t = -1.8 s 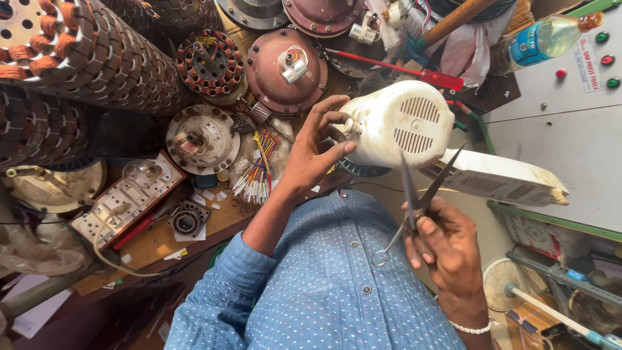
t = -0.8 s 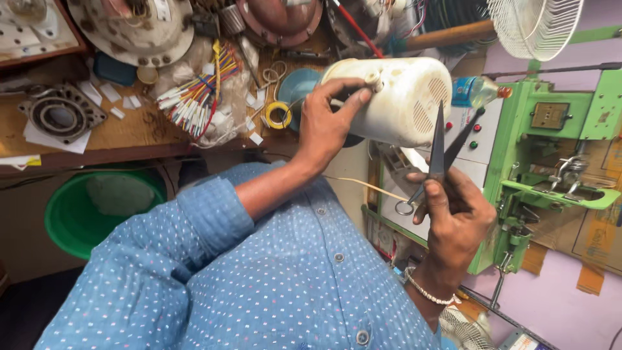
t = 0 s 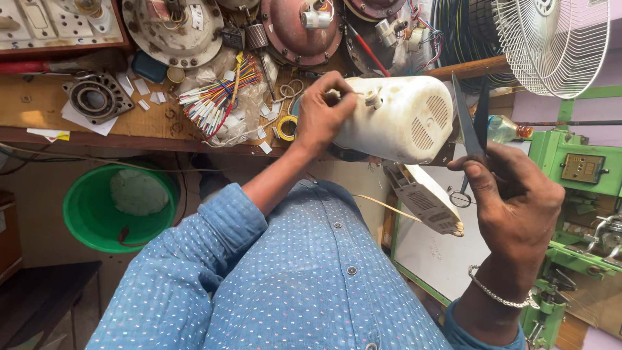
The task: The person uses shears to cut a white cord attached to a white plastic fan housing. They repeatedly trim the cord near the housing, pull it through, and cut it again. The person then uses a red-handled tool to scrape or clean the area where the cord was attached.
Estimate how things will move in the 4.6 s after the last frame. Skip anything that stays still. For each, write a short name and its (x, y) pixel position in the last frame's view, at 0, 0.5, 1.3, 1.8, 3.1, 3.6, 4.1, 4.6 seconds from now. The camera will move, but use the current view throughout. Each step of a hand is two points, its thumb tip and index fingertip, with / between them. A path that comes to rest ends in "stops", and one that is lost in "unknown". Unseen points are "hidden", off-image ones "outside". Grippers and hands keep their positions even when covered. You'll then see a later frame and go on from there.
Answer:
metal scissors: (474, 152) (493, 148) (505, 145) (494, 143) (529, 132) (507, 133) (507, 137) (525, 142)
white plastic fan housing with stand arm: (397, 119) (397, 119) (397, 119) (397, 119) (397, 119) (397, 119) (412, 131) (416, 128)
white cord: (360, 95) (368, 110) (368, 108) (378, 118) (377, 130) (389, 121) (382, 120) (375, 119)
left hand: (351, 97)/(346, 99) (362, 116)/(364, 106) (358, 123)/(355, 120) (375, 134)/(379, 96) (366, 133)/(367, 125) (378, 117)/(384, 106) (387, 126)/(401, 87) (390, 106)/(367, 112)
right hand: (464, 161)/(474, 147) (485, 153)/(492, 143) (507, 157)/(504, 153) (500, 154)/(491, 148) (537, 140)/(533, 135) (504, 145)/(501, 143) (508, 150)/(499, 145) (528, 151)/(514, 147)

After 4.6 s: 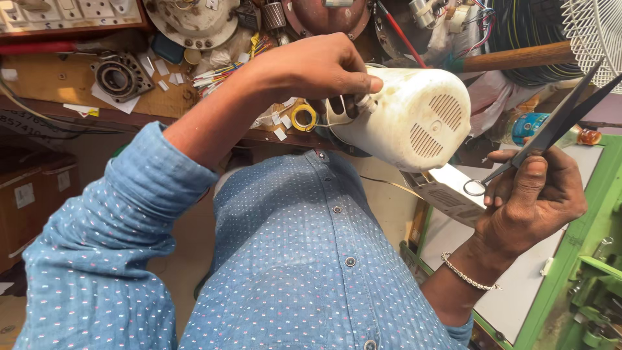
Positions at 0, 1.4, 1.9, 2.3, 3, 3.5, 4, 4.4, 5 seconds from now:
metal scissors: (535, 146) (505, 113) (506, 89) (496, 74) (453, 94) (370, 105) (359, 107) (351, 103) (361, 122)
white plastic fan housing with stand arm: (408, 118) (366, 108) stops
white cord: (363, 103) (356, 96) (339, 100) (337, 93) (330, 94) (330, 90) (327, 88) (323, 84) (318, 92)
left hand: (379, 89)/(358, 95) (348, 109)/(341, 95) (329, 110)/(330, 100) (330, 102)/(325, 93) (322, 106)/(324, 86) (320, 101)/(326, 83) (323, 101)/(327, 83) (320, 98)/(323, 82) (312, 100)/(317, 89)
right hand: (534, 157)/(521, 151) (507, 128)/(514, 105) (509, 105)/(520, 89) (492, 97)/(510, 75) (470, 104)/(461, 79) (405, 118)/(367, 93) (404, 127)/(367, 97) (445, 147)/(366, 104) (404, 138)/(357, 120)

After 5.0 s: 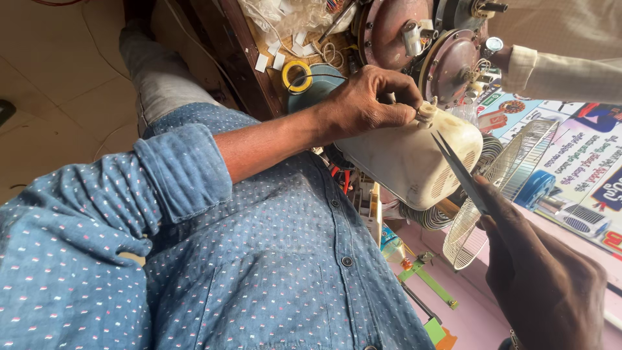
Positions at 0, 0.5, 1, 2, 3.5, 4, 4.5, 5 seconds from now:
metal scissors: (468, 185) (450, 150) (469, 163) (519, 217) (515, 221) (506, 222) (503, 241) (492, 250)
white cord: (421, 118) (421, 114) (428, 119) (429, 130) (439, 109) (450, 114) (439, 118) (422, 109)
left hand: (411, 118)/(418, 113) (412, 119)/(416, 117) (420, 122)/(421, 119) (420, 140)/(431, 118) (421, 123)/(405, 111) (436, 124)/(440, 113) (428, 107)/(415, 99) (412, 97)/(406, 102)
right hand: (488, 226)/(484, 186) (498, 232)/(477, 168) (490, 196)/(495, 169) (537, 232)/(541, 214) (529, 231)/(531, 216) (521, 231)/(521, 221) (526, 241)/(514, 232) (517, 250)/(508, 240)

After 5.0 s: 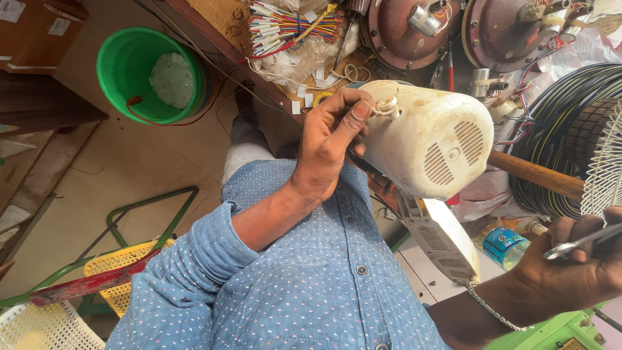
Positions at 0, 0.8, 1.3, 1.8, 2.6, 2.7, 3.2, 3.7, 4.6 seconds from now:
metal scissors: (588, 240) (588, 245) (509, 127) hidden hidden hidden hidden hidden hidden
white plastic fan housing with stand arm: (428, 138) (428, 138) (428, 138) (428, 138) (428, 138) (428, 138) (460, 144) (461, 162) (445, 144)
white cord: (382, 112) (267, 168) (266, 51) (274, 52) (527, 122) (566, 144) (413, 250) hidden hidden
left hand: (364, 107)/(368, 111) (305, 280)/(328, 115) outside outside (241, 96)/(257, 76) (264, 92)/(273, 80) (419, 140)/(465, 127) (427, 146)/(448, 141) (411, 122)/(430, 73)
right hand: outside/(611, 223) outside/(603, 246) (510, 152)/(516, 138) (503, 155)/(516, 126) (564, 218)/(581, 196) (517, 274)/(532, 258) outside (389, 313)/(403, 301) (412, 218)/(413, 209)

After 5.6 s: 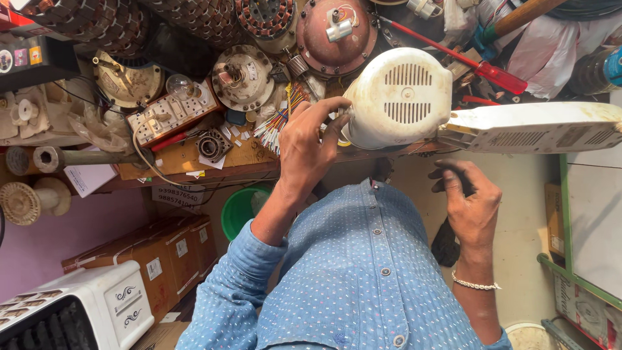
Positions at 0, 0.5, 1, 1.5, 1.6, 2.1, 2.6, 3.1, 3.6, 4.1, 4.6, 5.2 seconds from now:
white plastic fan housing with stand arm: (398, 99) (395, 98) (401, 102) (403, 110) (403, 110) (403, 110) (404, 118) (391, 109) (398, 104) stops
left hand: (347, 118)/(346, 103) (335, 129)/(335, 111) (346, 136)/(349, 125) (343, 122)/(340, 115) (344, 124)/(341, 118) (369, 134)/(372, 127) (370, 119)/(359, 113) (359, 115)/(364, 106) (339, 133)/(326, 122) (360, 180)/(366, 168) (363, 137)/(344, 97) (336, 117)/(331, 106)
right hand: (444, 169)/(440, 161) (447, 169)/(441, 162) (445, 170)/(441, 164) (449, 168)/(445, 164) (452, 166)/(448, 163) (459, 165)/(455, 162) (502, 161)/(497, 163) (536, 162)/(531, 159) (520, 156)/(512, 159) (513, 154)/(507, 156) (529, 157)/(522, 159) (522, 158)/(513, 161)

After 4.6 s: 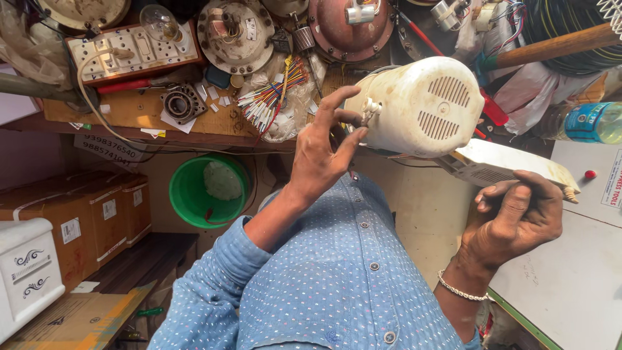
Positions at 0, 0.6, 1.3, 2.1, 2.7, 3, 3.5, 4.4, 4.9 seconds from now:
metal scissors: hidden hidden hidden (412, 62) (412, 62) (412, 62) (448, 66) (570, 79) (373, 167)
white plastic fan housing with stand arm: (418, 107) (418, 107) (414, 102) (419, 103) (401, 104) (401, 95) (403, 110) (389, 102) (389, 102)
left hand: (364, 132)/(354, 84) (348, 108)/(346, 95) (353, 95)/(349, 90) (355, 107)/(359, 91) (351, 100)/(340, 105) (356, 103)/(338, 99) (347, 112)/(338, 101) (328, 136)/(336, 124) (327, 142)/(328, 127)
right hand: (521, 182)/(512, 180) (513, 180)/(502, 180) (522, 184)/(513, 179) (598, 109)/(602, 95) (563, 116)/(551, 103) (572, 100)/(556, 88) (401, 94)/(392, 70) (535, 108)/(550, 77) (377, 180)/(366, 160)

